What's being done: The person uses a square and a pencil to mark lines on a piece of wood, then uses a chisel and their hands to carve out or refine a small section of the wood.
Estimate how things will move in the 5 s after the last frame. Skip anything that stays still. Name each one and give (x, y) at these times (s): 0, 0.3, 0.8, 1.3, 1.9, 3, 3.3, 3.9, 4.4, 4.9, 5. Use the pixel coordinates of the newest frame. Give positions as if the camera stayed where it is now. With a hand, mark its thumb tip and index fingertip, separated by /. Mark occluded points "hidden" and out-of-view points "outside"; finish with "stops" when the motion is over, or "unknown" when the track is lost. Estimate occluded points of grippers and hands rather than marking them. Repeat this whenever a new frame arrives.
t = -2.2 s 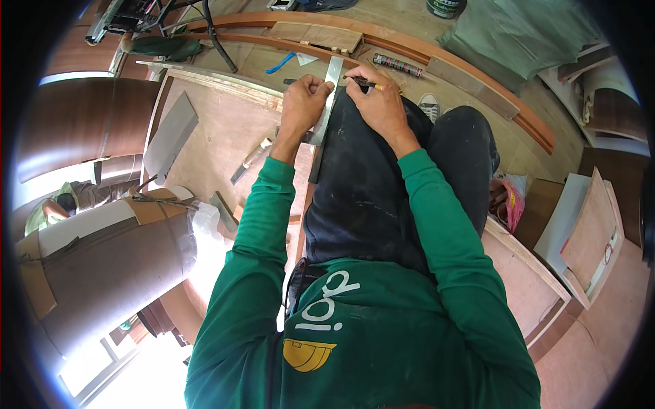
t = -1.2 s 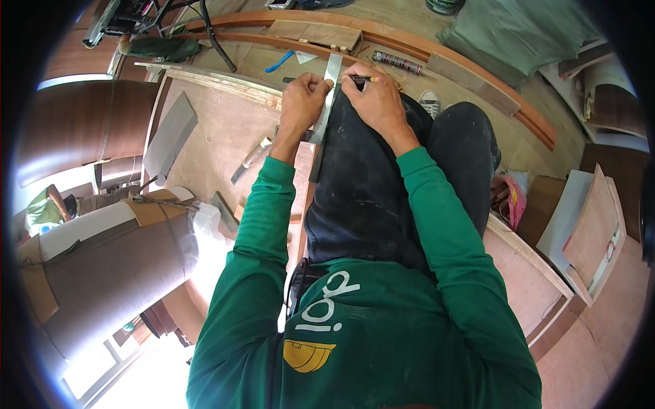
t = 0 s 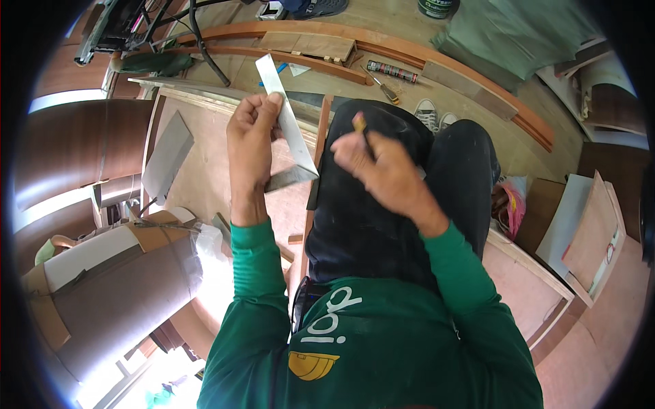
metal try square: (291, 133) (310, 131) (431, 75) (383, 78) (411, 73) (448, 79) (457, 70) (476, 84) (489, 85) (524, 147) (532, 169)
black pencil with yellow end: (365, 140) (350, 161) (465, 107) (435, 103) (450, 105) (471, 110) (479, 105) (491, 114) (499, 116) (519, 188) (526, 209)
long reddish wooden plank: (310, 210) (310, 210) (303, 207) (287, 218) (286, 245) (301, 254) (221, 213) hidden hidden (314, 123) (329, 133)
left hand: (277, 97)/(281, 103) (286, 103)/(295, 106) (337, 125)/(318, 114) (316, 135)/(263, 115) (283, 182)/(310, 145) (285, 256)/(289, 268) (186, 200)/(208, 200) unknown
right hand: (346, 142)/(346, 144) (329, 163)/(335, 171) (433, 99)/(417, 109) (408, 101)/(403, 121) (425, 100)/(415, 118) (457, 98)/(450, 115) (465, 94)/(457, 108) (482, 101)/(471, 112) (485, 101)/(473, 105) (518, 173)/(504, 177) (524, 193)/(509, 197)

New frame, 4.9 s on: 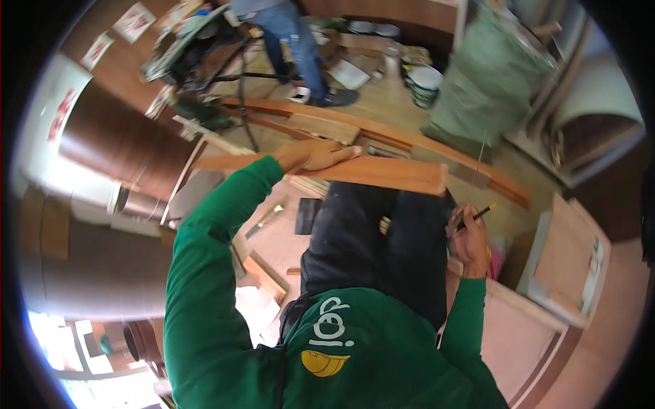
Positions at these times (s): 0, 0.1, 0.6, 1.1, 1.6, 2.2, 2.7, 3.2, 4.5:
metal try square: (473, 184) (483, 198) (491, 214) (515, 225) (454, 210) (445, 194) (450, 214) (480, 266) (504, 281)
black pencil with yellow end: (475, 217) (483, 232) (491, 247) (508, 261) (461, 249) (452, 236) (455, 258) (478, 297) (483, 145)
long reddish wooden plank: (322, 168) (331, 181) (345, 202) (351, 201) (358, 190) (383, 178) (389, 182) (373, 168) (409, 93)
left hand: (365, 149)/(349, 161) (370, 166)/(349, 177) (374, 188)/(360, 185) (401, 234)/(414, 206) (388, 203)/(391, 191) (416, 175)/(397, 175) (398, 209)/(401, 159) (410, 186)/(426, 159) (421, 112)/(426, 76)
right hand: (471, 205)/(461, 211) (478, 219)/(468, 227) (483, 236)/(471, 243) (501, 248)/(491, 250) (448, 239)/(436, 246) (438, 226)/(426, 232) (449, 248)/(440, 251) (471, 291)/(470, 301) (470, 125)/(465, 112)

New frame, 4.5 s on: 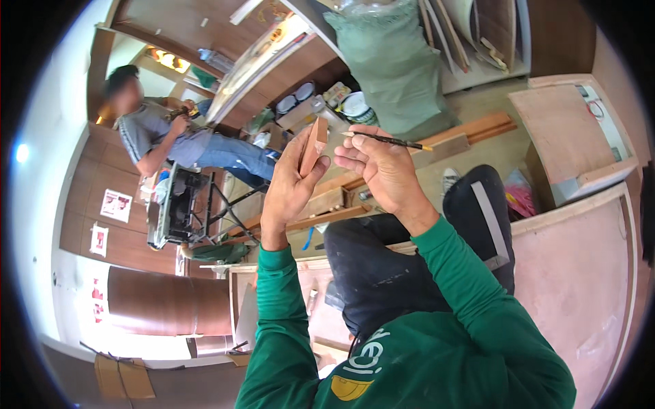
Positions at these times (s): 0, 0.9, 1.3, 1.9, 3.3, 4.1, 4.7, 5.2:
black pencil with yellow end: (387, 140) (329, 134) (335, 138) (344, 141) (350, 143) (350, 135) (359, 137) (390, 226)
long reddish wooden plank: (310, 155) (264, 162) (267, 163) (276, 162) (280, 169) (284, 175) (298, 188) (318, 293)
left hand: (327, 162)/(314, 131) (280, 175)/(257, 135) (283, 176)/(261, 137) (293, 169)/(271, 134) (297, 173)/(276, 141) (302, 178)/(278, 143) (319, 197)/(286, 154) (372, 290)/(328, 274)
right hand: (361, 138)/(352, 132) (287, 145)/(284, 146) (293, 150)/(291, 146) (303, 151)/(300, 145) (307, 152)/(303, 150) (308, 145)/(304, 144) (320, 145)/(315, 143) (373, 273)/(363, 265)

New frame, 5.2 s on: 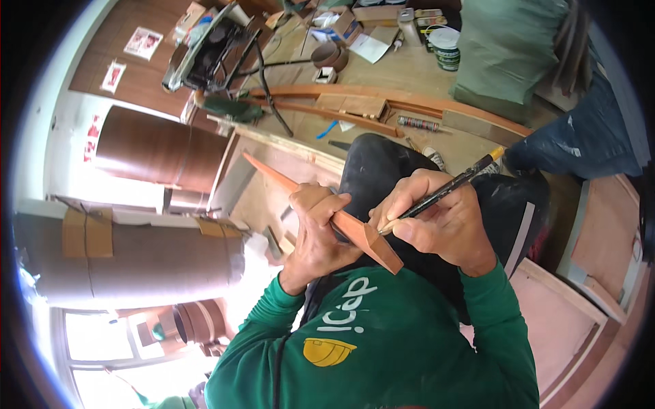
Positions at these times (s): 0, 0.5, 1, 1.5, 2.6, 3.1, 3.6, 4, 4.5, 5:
black pencil with yellow end: (442, 191) (430, 224) (431, 222) (442, 217) (433, 213) (440, 222) (419, 213) (431, 182) (428, 187) (473, 185)
long reddish wooden plank: (320, 207) (312, 216) (314, 214) (317, 211) (317, 211) (318, 213) (314, 211) (295, 199) (295, 188) (305, 173)
left hand: (375, 230)/(343, 196) (389, 238)/(352, 234) (371, 237)/(352, 234) (378, 232)/(349, 229) (378, 236)/(358, 229) (382, 239)/(361, 230) (380, 237)/(357, 229) (348, 207)/(311, 203) (349, 205)/(326, 189) (366, 223)/(364, 179)
right hand: (396, 228)/(390, 213) (399, 267)/(400, 255) (397, 263)/(398, 252) (401, 259)/(401, 250) (393, 253)/(395, 243) (398, 257)/(399, 249) (387, 245)/(388, 239) (410, 202)/(408, 194) (414, 202)/(413, 203) (462, 203)/(461, 211)

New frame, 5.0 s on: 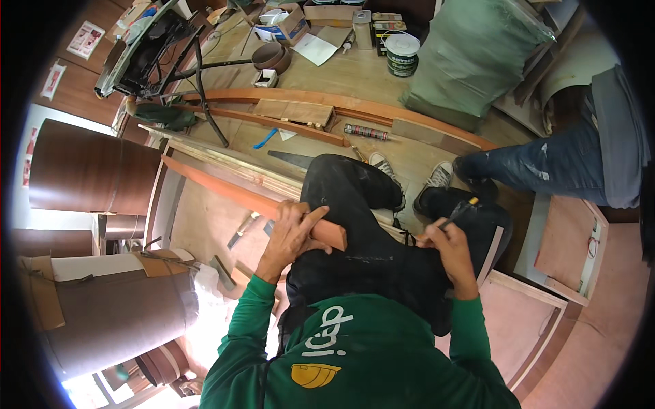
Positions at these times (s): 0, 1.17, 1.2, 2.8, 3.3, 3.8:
metal try square: (489, 259) (475, 235) (474, 234) (303, 269) hidden hidden
black pencil with yellow end: (452, 218) (252, 262) (255, 264) (269, 268) (256, 255) (256, 255)
long reddish wooden plank: (258, 202) (240, 203) (240, 203) (240, 203) (263, 213) (264, 204)
left hand: (327, 251)/(325, 206) (259, 261)/(248, 260) (264, 263)/(252, 262) (275, 262)/(275, 261) (341, 238)/(324, 207) (343, 236)/(331, 216)
right hand: (431, 227)/(429, 234) (461, 260)/(481, 243) (461, 260)/(481, 245) (405, 197)/(392, 173) unknown

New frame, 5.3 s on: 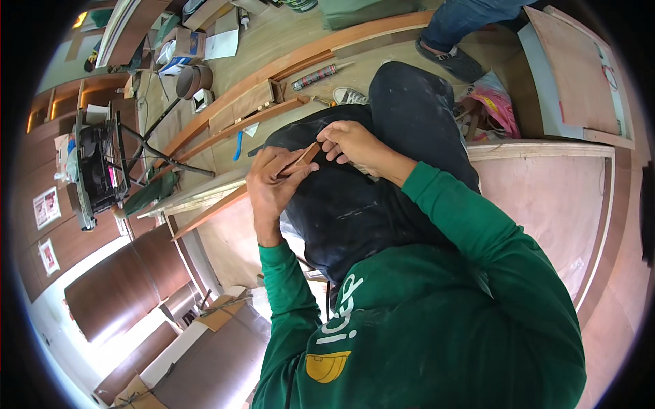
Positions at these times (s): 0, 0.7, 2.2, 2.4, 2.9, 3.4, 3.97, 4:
left hand: (313, 169)/(301, 152) (311, 170)/(297, 154) (315, 130)/(325, 122) (319, 128)/(332, 127) (327, 135)/(334, 125) (316, 128)/(316, 112) (284, 277)/(276, 272) (287, 275)/(278, 271)
right hand: (326, 132)/(318, 141) (329, 128)/(321, 136) (338, 141)/(328, 155) (341, 146)/(334, 162) (343, 145)/(336, 159) (350, 133)/(344, 145) (357, 97)/(348, 98) (349, 102)/(341, 103)

